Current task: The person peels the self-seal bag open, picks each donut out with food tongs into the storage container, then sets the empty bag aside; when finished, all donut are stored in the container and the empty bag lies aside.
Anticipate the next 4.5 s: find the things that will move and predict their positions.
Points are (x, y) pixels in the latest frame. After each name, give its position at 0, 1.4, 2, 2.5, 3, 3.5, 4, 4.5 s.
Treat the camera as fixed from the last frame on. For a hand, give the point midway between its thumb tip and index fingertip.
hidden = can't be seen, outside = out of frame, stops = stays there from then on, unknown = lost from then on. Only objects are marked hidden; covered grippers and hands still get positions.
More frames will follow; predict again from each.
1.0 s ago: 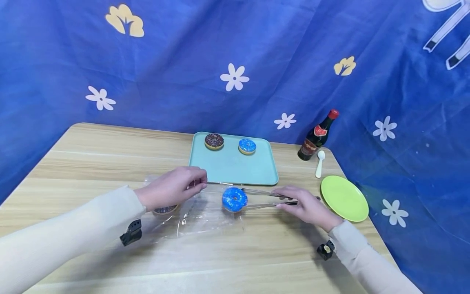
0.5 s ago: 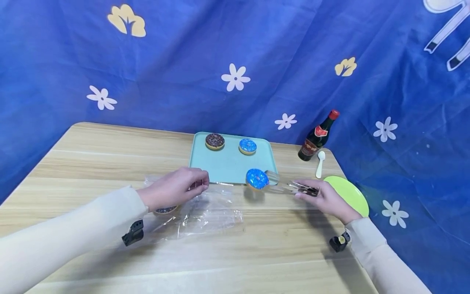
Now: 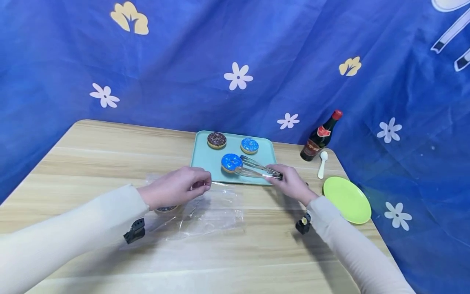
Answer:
blue frosted donut: (232, 163) (216, 163) stops
metal food tongs: (262, 170) (262, 175) (271, 197) (250, 204) (225, 205) (208, 204) (203, 202) (215, 204)
right hand: (254, 174) (254, 178) (262, 199) (240, 204) (216, 206) (202, 205) (201, 209) (209, 206)

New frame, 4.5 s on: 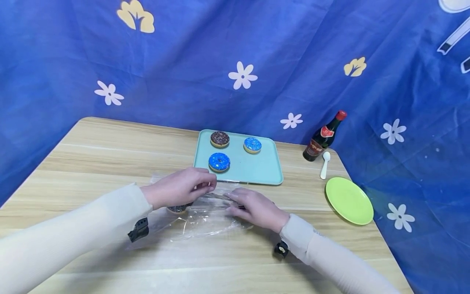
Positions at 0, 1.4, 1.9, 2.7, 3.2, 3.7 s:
chocolate sprinkle donut: (177, 206) (266, 167) (253, 167) stops
metal food tongs: (219, 203) (296, 178) (279, 176) (287, 172) (298, 173) (298, 173)
left hand: (197, 192) (195, 194) (197, 200) (199, 224) stops
right hand: (212, 204) (290, 182) (275, 180) (279, 177) (290, 181) (290, 179)

